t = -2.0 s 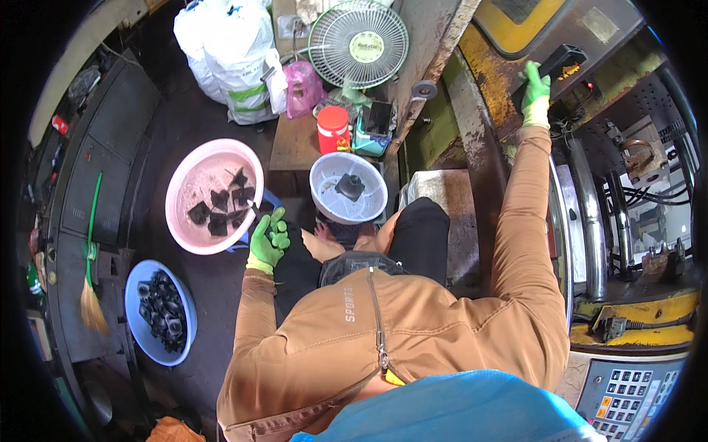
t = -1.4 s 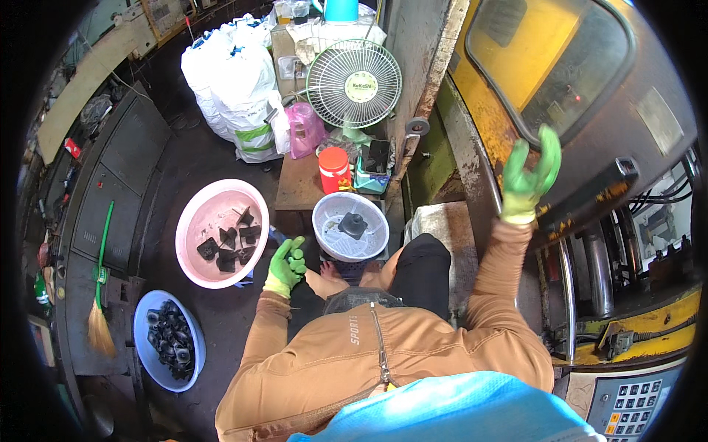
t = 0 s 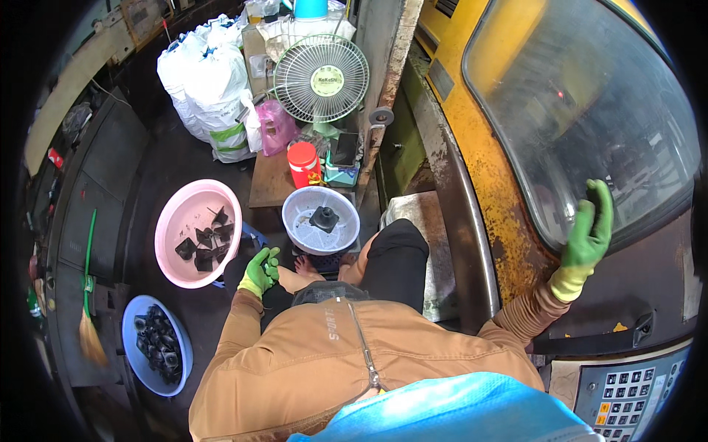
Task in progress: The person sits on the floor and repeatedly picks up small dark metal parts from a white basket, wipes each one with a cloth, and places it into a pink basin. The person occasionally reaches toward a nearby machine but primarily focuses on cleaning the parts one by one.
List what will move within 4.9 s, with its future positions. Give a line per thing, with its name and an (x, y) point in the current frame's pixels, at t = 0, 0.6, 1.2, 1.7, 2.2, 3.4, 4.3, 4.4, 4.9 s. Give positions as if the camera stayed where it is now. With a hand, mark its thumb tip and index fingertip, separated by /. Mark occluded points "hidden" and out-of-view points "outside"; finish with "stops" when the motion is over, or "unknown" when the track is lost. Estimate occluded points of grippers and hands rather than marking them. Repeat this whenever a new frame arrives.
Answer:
black square plastic horn part: (324, 219) (324, 219) (324, 219) (324, 219) (324, 219) (328, 215) (341, 226) (336, 221) (354, 229)
small green-handled cutting tool: (253, 243) (256, 236) (256, 235) (257, 235) (257, 237) (364, 240) (371, 246) (370, 248) hidden
left hand: (265, 249)/(275, 251) (266, 247)/(276, 248) (267, 247)/(277, 249) (266, 247)/(276, 249) (266, 247)/(276, 249) (331, 221)/(324, 206) (350, 239)/(348, 206) (347, 226)/(339, 201) (368, 236)/(347, 207)
right hand: (587, 203)/(595, 181) (546, 207)/(551, 186) (540, 213)/(542, 194) (537, 214)/(542, 192) (538, 214)/(541, 193) (367, 224)/(355, 230) (369, 202)/(355, 211) (370, 206)/(350, 213) (342, 238)/(348, 214)

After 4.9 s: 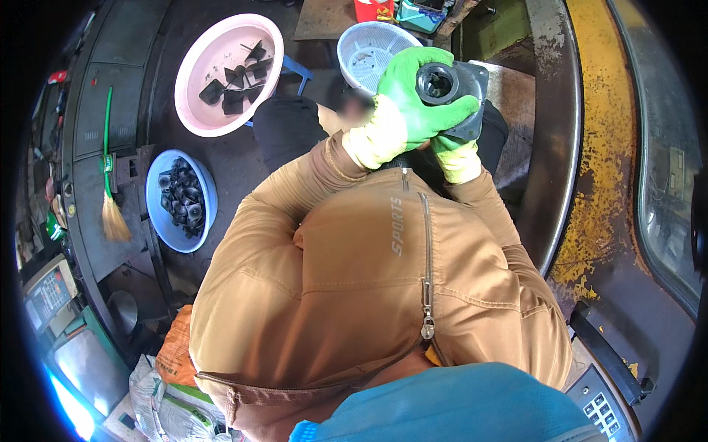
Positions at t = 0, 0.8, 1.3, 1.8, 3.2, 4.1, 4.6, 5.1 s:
black square plastic horn part: (451, 93) (452, 108) (438, 132) (457, 97) (456, 103) (457, 88) (451, 123) (357, 19)
left hand: (464, 107)/(444, 60) (461, 120)/(464, 87) (428, 156)/(469, 131) (470, 113)/(471, 73) (456, 123)/(469, 91) (472, 118)/(474, 62) (455, 146)/(473, 109) (405, 46)/(392, 17)
right hand: (422, 97)/(437, 69) (428, 125)/(425, 89) (427, 141)/(417, 99) (419, 99)/(429, 65) (424, 116)/(427, 90) (431, 94)/(438, 60) (427, 139)/(420, 95) (444, 56)/(425, 77)

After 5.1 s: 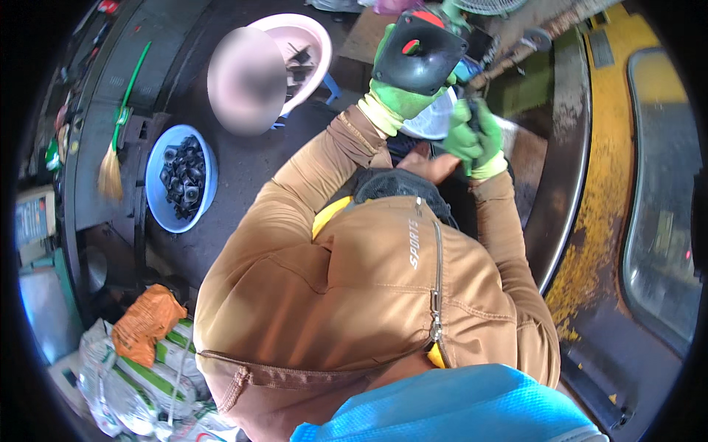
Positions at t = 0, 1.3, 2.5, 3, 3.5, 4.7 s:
small green-handled cutting tool: (473, 113) (450, 133) (520, 70) stops
left hand: (455, 87)/(451, 60) (230, 103)/(242, 85) (376, 96)/(398, 102) (292, 149)/(280, 137) (255, 317)/(248, 317) (248, 298)/(246, 298)
right hand: (483, 104)/(463, 119) (457, 115)/(459, 111) (452, 130)/(449, 127) (445, 144)/(445, 139) (438, 145)/(440, 141) (438, 150)/(440, 145)

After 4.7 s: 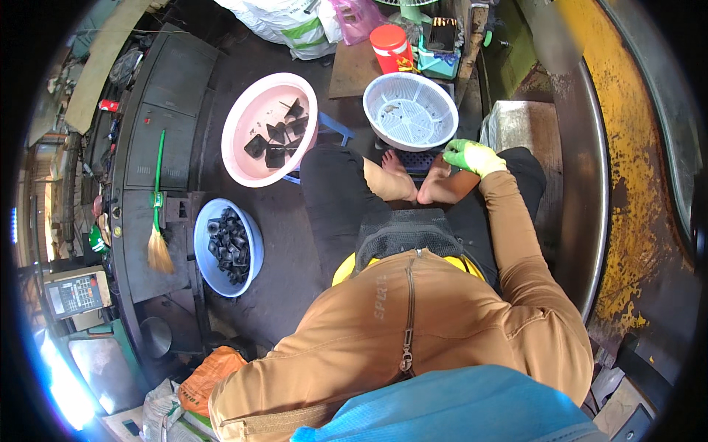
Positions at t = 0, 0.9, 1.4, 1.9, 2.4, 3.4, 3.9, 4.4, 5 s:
left hand: (297, 346)/(296, 348) (307, 340)/(307, 342) (236, 191)/(251, 176) (351, 119)/(374, 116) (388, 142)/(397, 144) (388, 167)/(393, 171) (383, 172)/(388, 175) (394, 180)/(400, 180) (398, 170)/(399, 166)
right hand: (446, 157)/(449, 151) (524, 136)/(517, 133) (510, 127)/(504, 126) (528, 128)/(520, 120) (588, 144)/(570, 120) (390, 139)/(393, 130) (385, 148)/(387, 140) (415, 155)/(414, 139) (428, 153)/(426, 135)

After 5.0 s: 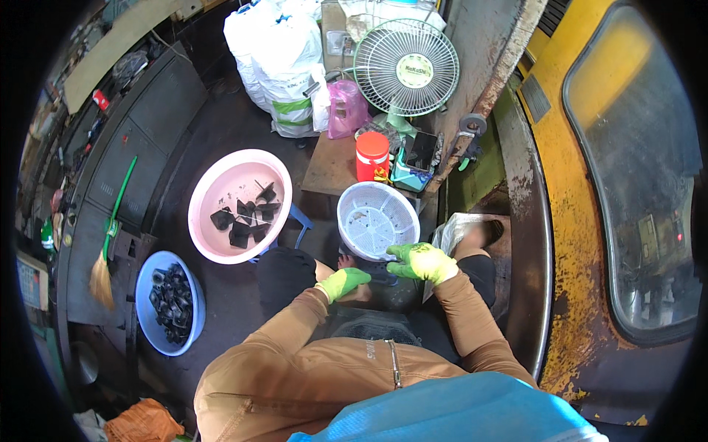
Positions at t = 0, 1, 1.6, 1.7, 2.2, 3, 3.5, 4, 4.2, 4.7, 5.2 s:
left hand: (352, 270)/(353, 266) (352, 270)/(352, 264) (350, 279)/(352, 275) (350, 280)/(352, 276) (350, 284)/(354, 281) (353, 285)/(361, 283) (350, 282)/(357, 282) stops

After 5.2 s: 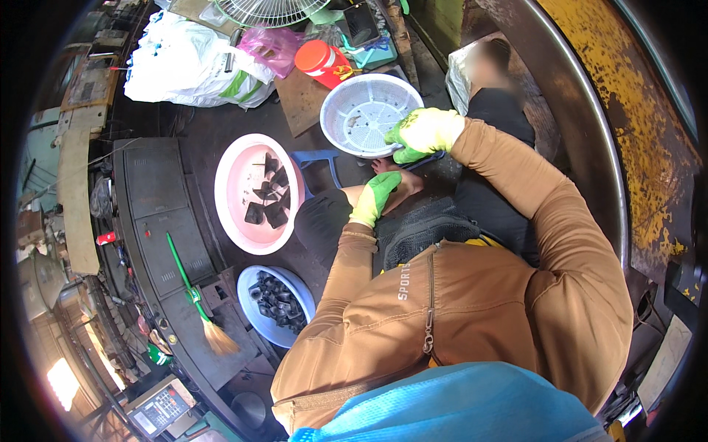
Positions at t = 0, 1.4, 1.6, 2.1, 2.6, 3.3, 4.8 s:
white plastic basket: (371, 115) (363, 120) (362, 120) (358, 123) (365, 122) (357, 99) (369, 116)
left hand: (391, 184)/(396, 181) (330, 272)/(397, 265) (312, 239)/(361, 225) (385, 159)/(392, 152) (381, 144)/(402, 148) (350, 147)/(334, 141) (365, 152)/(366, 148)
right hand: (401, 160)/(391, 141) (404, 152)/(397, 131) (406, 153)/(399, 131) (415, 150)/(404, 129) (417, 147)/(407, 130) (416, 134)/(410, 114) (414, 142)/(403, 121)

